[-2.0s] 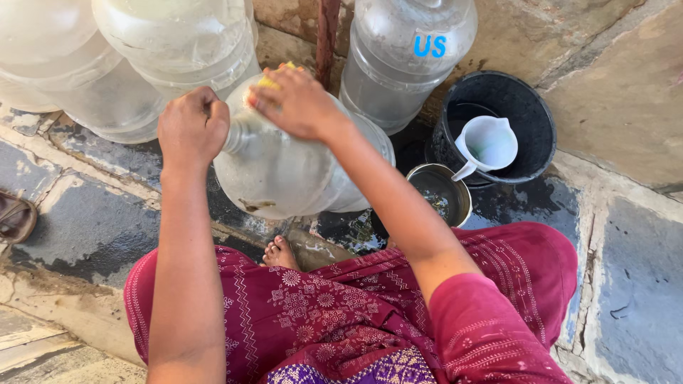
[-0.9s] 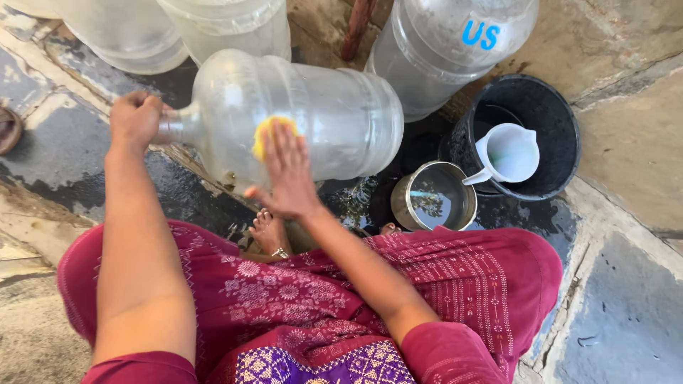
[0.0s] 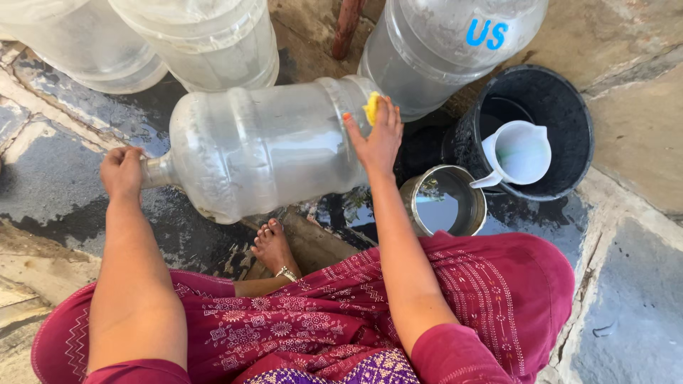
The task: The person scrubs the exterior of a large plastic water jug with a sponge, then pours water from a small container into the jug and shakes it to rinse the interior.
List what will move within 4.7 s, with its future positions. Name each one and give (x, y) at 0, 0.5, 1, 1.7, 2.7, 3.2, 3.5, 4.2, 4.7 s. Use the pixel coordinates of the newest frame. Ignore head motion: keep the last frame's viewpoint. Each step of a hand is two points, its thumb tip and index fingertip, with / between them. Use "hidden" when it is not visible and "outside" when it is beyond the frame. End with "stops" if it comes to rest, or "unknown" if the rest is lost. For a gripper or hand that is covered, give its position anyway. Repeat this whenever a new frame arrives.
large clear plastic water jug: (272, 146) (217, 157) (217, 148) (226, 144) (227, 147) (221, 150) (220, 148) (228, 145) (232, 167)
yellow sponge: (374, 108) (337, 147) (313, 91) (327, 129) (327, 116) (320, 102) (315, 138) (310, 113) (324, 134)
left hand: (134, 153)/(137, 151) (288, 120)/(269, 93) (286, 122)/(268, 93) (283, 116)/(266, 90) (282, 117)/(264, 90) (284, 114)/(267, 88) (286, 110)/(270, 87) (272, 94)/(275, 86) (168, 134)/(108, 133)
right hand: (347, 118)/(382, 97) (306, 167)/(345, 133) (325, 80)/(307, 87) (339, 128)/(317, 133) (351, 119)/(320, 119) (353, 94)/(316, 94) (299, 183)/(302, 149) (287, 156)/(289, 116) (291, 172)/(318, 125)

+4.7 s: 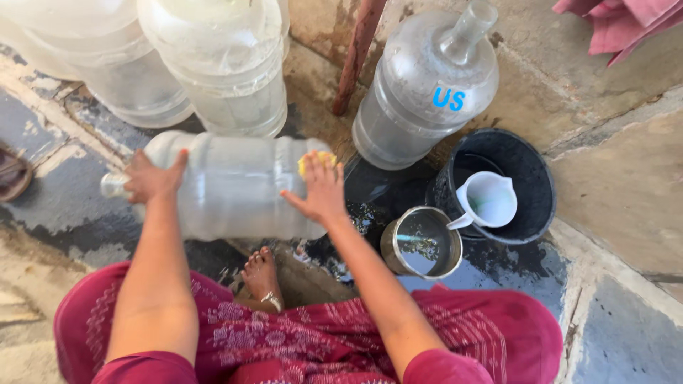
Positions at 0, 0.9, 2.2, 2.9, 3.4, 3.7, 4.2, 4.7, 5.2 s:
large clear plastic water jug: (235, 187) (302, 184) (305, 179) stops
yellow sponge: (317, 163) (248, 154) (402, 153) (275, 172) (269, 182) (374, 175) (405, 164) (286, 184) (276, 182)
left hand: (185, 155)/(135, 151) (230, 153)/(222, 145) (245, 166)/(211, 168) (248, 160)/(218, 159) (253, 160)/(223, 156) (248, 158)/(222, 158) (255, 170)/(214, 170) (258, 166)/(219, 171) (256, 163)/(216, 162)
right hand: (286, 193)/(312, 155) (234, 175)/(244, 150) (385, 148)/(401, 160) (259, 208)/(278, 169) (248, 224)/(264, 186) (353, 183)/(380, 170) (384, 155)/(408, 164) (276, 222)/(291, 189) (250, 222)/(265, 184)

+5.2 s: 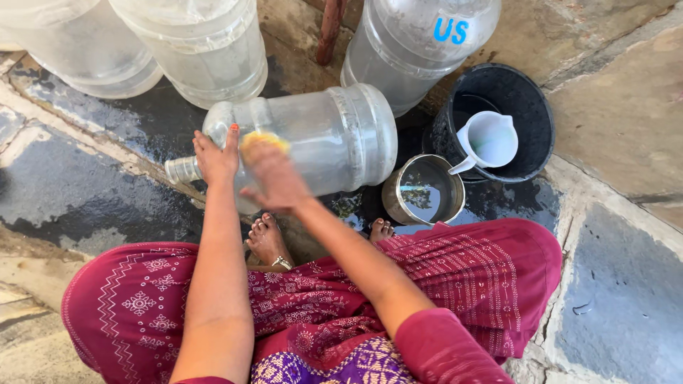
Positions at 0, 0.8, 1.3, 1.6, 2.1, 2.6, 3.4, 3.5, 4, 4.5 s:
large clear plastic water jug: (297, 145) (293, 151) (293, 147) (295, 149) (296, 150) (297, 146) (293, 148) (294, 146) (296, 160) (298, 154)
yellow sponge: (263, 146) (395, 117) (258, 152) (367, 115) (325, 93) (296, 118) (393, 140) (397, 139) (394, 121) (349, 125)
left hand: (237, 129)/(193, 132) (235, 135)/(194, 129) (233, 128)/(193, 121) (232, 125)/(199, 118) (225, 128)/(205, 119) (218, 126)/(204, 118) (195, 140)/(194, 145) (206, 142)/(191, 149) (243, 141)/(201, 132) (242, 132)/(205, 123)
right hand: (241, 191)/(252, 150) (370, 110)/(395, 118) (250, 190)/(253, 153) (337, 127)/(366, 107) (306, 91)/(327, 98) (284, 139)/(301, 114) (355, 159)/(397, 137) (371, 142)/(393, 135) (365, 125)/(398, 117) (325, 146)/(351, 123)

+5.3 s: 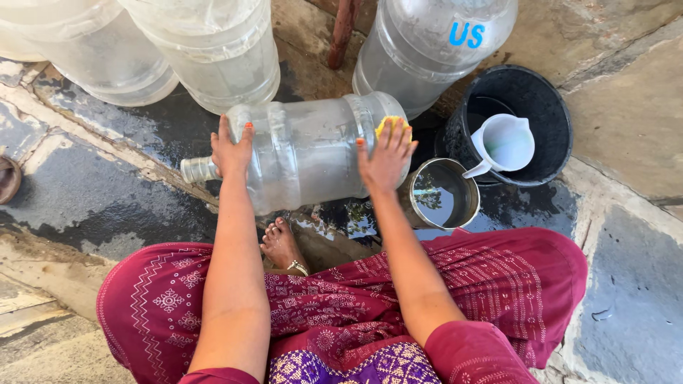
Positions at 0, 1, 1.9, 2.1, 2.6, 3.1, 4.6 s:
large clear plastic water jug: (309, 151) (323, 155) (307, 154) (312, 157) (310, 154) (316, 153) (310, 166)
yellow sponge: (392, 127) (270, 133) (371, 121) (264, 149) (344, 127) (268, 114) (315, 144)
left hand: (252, 129)/(220, 116) (243, 135)/(234, 120) (245, 142)/(223, 125) (241, 140)/(227, 121) (238, 138)/(222, 120) (244, 137)/(228, 118) (200, 141)/(216, 138)
right hand: (358, 136)/(391, 117) (262, 167)/(264, 134) (334, 140)/(357, 120) (248, 191)/(256, 149) (337, 140)/(337, 136) (258, 132)/(262, 105) (303, 168)/(321, 136)

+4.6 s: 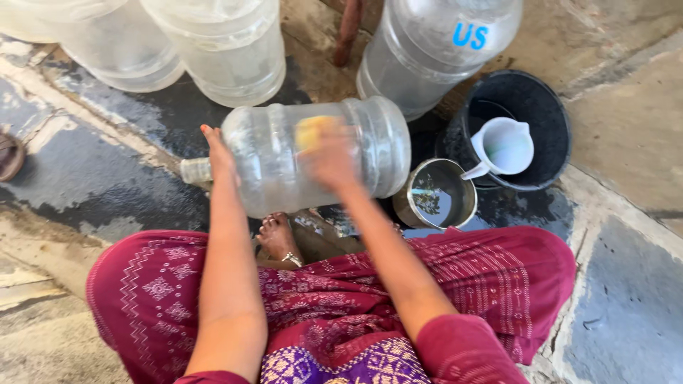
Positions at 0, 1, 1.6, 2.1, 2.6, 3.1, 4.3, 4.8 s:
yellow sponge: (314, 132) (262, 138) (278, 171) (409, 145) (270, 141) (372, 143) (272, 144) (294, 132)
left hand: (202, 124)/(218, 124) (196, 129)/(222, 124) (204, 120)/(222, 121) (239, 127)/(210, 133) (250, 132)/(214, 122) (248, 125)/(216, 113) (246, 132)/(235, 116) (231, 133)/(213, 132)
right hand: (301, 155)/(321, 124) (266, 161)/(257, 137) (274, 214)/(269, 176) (391, 137)/(409, 142) (254, 188)/(270, 148) (345, 158)/(371, 137) (264, 181)/(262, 147) (407, 136)/(410, 146)

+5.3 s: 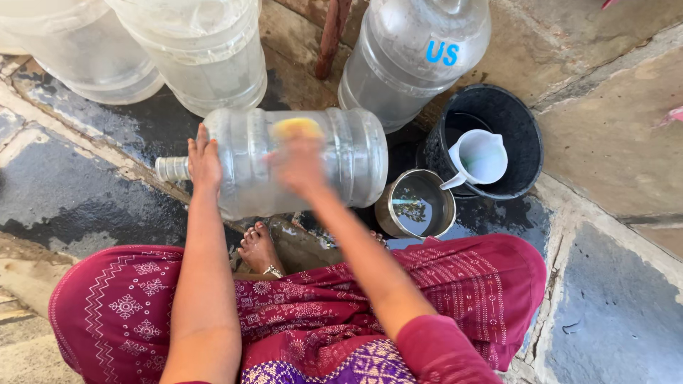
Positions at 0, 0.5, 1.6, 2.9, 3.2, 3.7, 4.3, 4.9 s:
yellow sponge: (296, 131) (363, 122) (383, 136) (294, 154) (392, 160) (381, 136) (354, 142) (380, 186)
left hand: (212, 143)/(201, 128) (219, 140)/(206, 123) (223, 147)/(196, 137) (223, 145)/(201, 132) (206, 148)/(203, 155) (230, 156)/(192, 135) (213, 145)/(192, 133) (148, 132)/(155, 127)
right hand: (271, 155)/(287, 134) (343, 122)/(364, 112) (355, 132)/(390, 134) (280, 195)/(288, 159) (372, 152)/(392, 149) (359, 131)/(387, 128) (322, 164)/(351, 141) (400, 166)/(379, 166)

